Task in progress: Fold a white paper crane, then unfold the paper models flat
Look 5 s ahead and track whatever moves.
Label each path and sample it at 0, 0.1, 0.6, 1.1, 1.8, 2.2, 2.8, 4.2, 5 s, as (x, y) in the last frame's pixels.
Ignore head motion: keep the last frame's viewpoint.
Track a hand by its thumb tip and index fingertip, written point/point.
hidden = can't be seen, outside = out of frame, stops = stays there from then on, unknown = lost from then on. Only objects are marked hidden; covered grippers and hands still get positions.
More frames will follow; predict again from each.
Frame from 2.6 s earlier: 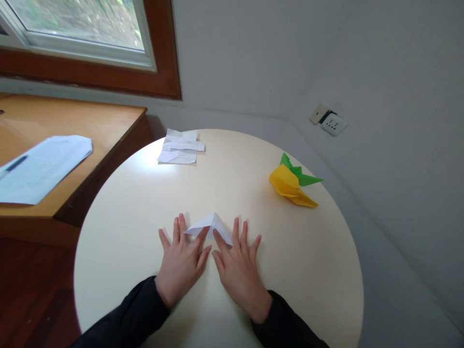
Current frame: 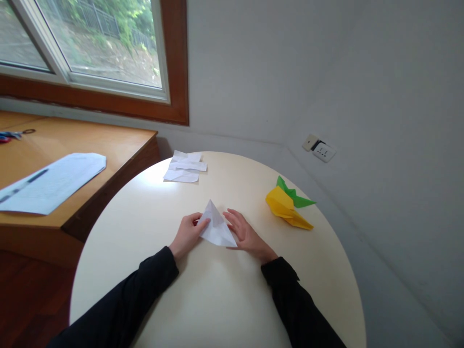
folded white origami paper: (215, 226) (214, 221) (215, 221) (219, 221) (218, 219) (215, 219) (203, 230) (212, 223) (214, 223)
left hand: (211, 219)/(210, 223) (212, 220)/(211, 225) (212, 224)/(212, 230) (212, 221)/(211, 229) (211, 222)/(208, 213) (205, 216)/(204, 222) (205, 215)/(203, 220) (210, 227)/(214, 217) (218, 233)/(216, 218)
right hand: (228, 248)/(226, 210) (221, 237)/(223, 214) (220, 228)/(222, 216) (225, 219)/(226, 221) (224, 221)/(227, 222) (216, 225)/(217, 219) (231, 219)/(230, 218) (218, 228)/(229, 208) (218, 225)/(224, 214)

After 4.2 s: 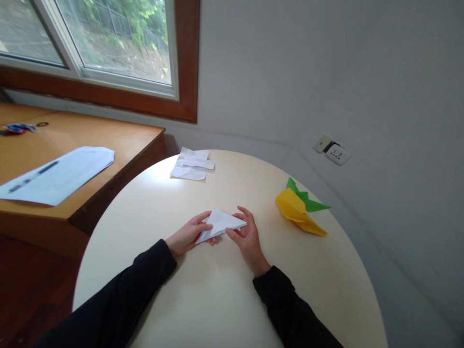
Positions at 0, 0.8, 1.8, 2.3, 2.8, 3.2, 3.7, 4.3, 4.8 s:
left hand: (218, 227)/(222, 217) (227, 234)/(224, 218) (221, 223)/(223, 225) (222, 224)/(226, 226) (215, 231)/(224, 221) (220, 225)/(223, 223) (222, 229)/(224, 222) (221, 229)/(221, 213) (224, 239)/(221, 211)
right hand: (226, 229)/(238, 209) (226, 226)/(232, 214) (225, 229)/(226, 222) (226, 232)/(220, 230) (224, 235)/(217, 237) (224, 237)/(216, 239) (231, 231)/(230, 220) (228, 231)/(225, 229) (231, 230)/(227, 227)

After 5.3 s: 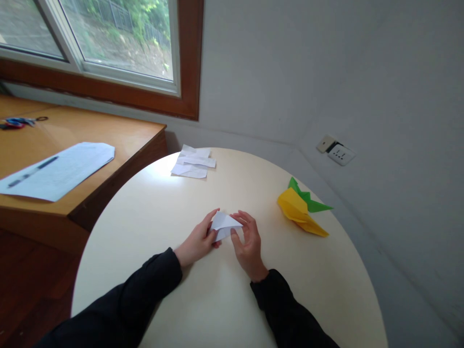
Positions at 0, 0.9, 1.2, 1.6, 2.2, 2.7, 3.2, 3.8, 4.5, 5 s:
left hand: (222, 231)/(220, 210) (214, 231)/(221, 217) (213, 232)/(221, 217) (210, 230)/(220, 215) (216, 229)/(223, 227) (221, 234)/(224, 216) (224, 227)/(229, 216) (221, 226)/(225, 216) (217, 220)/(218, 213) (220, 224)/(222, 220)
right hand: (234, 230)/(239, 213) (237, 230)/(230, 228) (234, 232)/(225, 225) (234, 231)/(224, 226) (227, 235)/(226, 234) (234, 231)/(236, 222) (244, 220)/(246, 216) (233, 233)/(235, 218) (232, 230)/(249, 207) (225, 232)/(235, 207)

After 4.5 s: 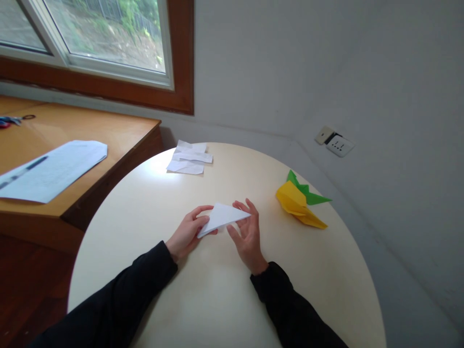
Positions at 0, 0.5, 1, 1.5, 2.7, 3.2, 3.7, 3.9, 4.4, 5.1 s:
folded white origami paper: (223, 217) (224, 219) (227, 223) (228, 226) (223, 219) (221, 222) (216, 225) (215, 227) stops
left hand: (214, 216)/(216, 209) (217, 220)/(219, 216) (222, 225)/(228, 223) (221, 228)/(221, 228) (214, 222)/(212, 220) (213, 221)/(213, 219) (213, 219)/(212, 219) (214, 218)/(210, 221) (219, 221)/(211, 223) (216, 221)/(216, 222)
right hand: (230, 226)/(246, 202) (222, 228)/(232, 202) (223, 227)/(228, 204) (224, 227)/(228, 203) (245, 208)/(234, 207) (231, 220)/(231, 207) (228, 227)/(222, 225) (228, 230)/(220, 225) (224, 227)/(218, 230) (224, 228)/(217, 230)

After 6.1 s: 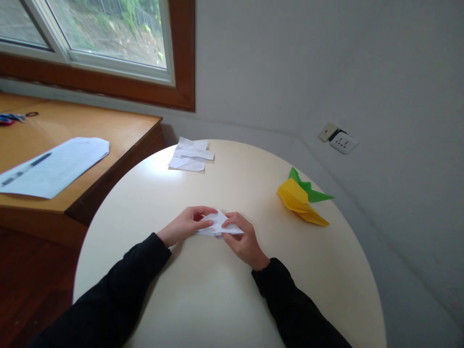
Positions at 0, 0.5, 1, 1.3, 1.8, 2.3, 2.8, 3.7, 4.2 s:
folded white origami paper: (219, 224) (220, 224) (218, 222) (214, 221) (218, 217) (216, 212) (221, 216) (230, 209) (232, 207)
left hand: (215, 223)/(219, 215) (217, 222)/(219, 218) (219, 219)/(216, 215) (216, 217)/(211, 213) (215, 216)/(208, 211) (212, 214)/(206, 205) (218, 216)/(211, 211) (213, 214)/(213, 211) (214, 211)/(213, 212)
right hand: (224, 232)/(223, 229) (224, 223)/(224, 226) (225, 226)/(218, 214) (222, 230)/(209, 220) (219, 232)/(206, 224) (229, 219)/(243, 198) (222, 218)/(221, 226) (232, 215)/(230, 212) (234, 212)/(232, 212)

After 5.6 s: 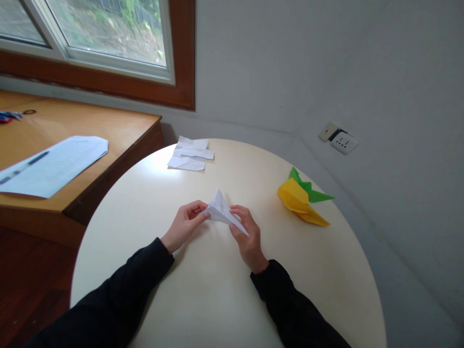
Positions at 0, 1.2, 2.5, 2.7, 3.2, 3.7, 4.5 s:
folded white origami paper: (222, 211) (218, 207) (221, 213) (220, 212) (220, 209) (218, 209) (214, 216)
left hand: (214, 213)/(211, 214) (209, 206)/(210, 209) (219, 227)/(219, 216) (214, 221)/(218, 216) (212, 219)/(214, 220) (211, 213)/(206, 211) (214, 217)/(202, 208)
right hand: (231, 224)/(230, 214) (229, 226)/(235, 205) (230, 220)/(226, 216) (230, 220)/(224, 217) (230, 225)/(221, 216) (225, 232)/(214, 217) (231, 223)/(229, 213)

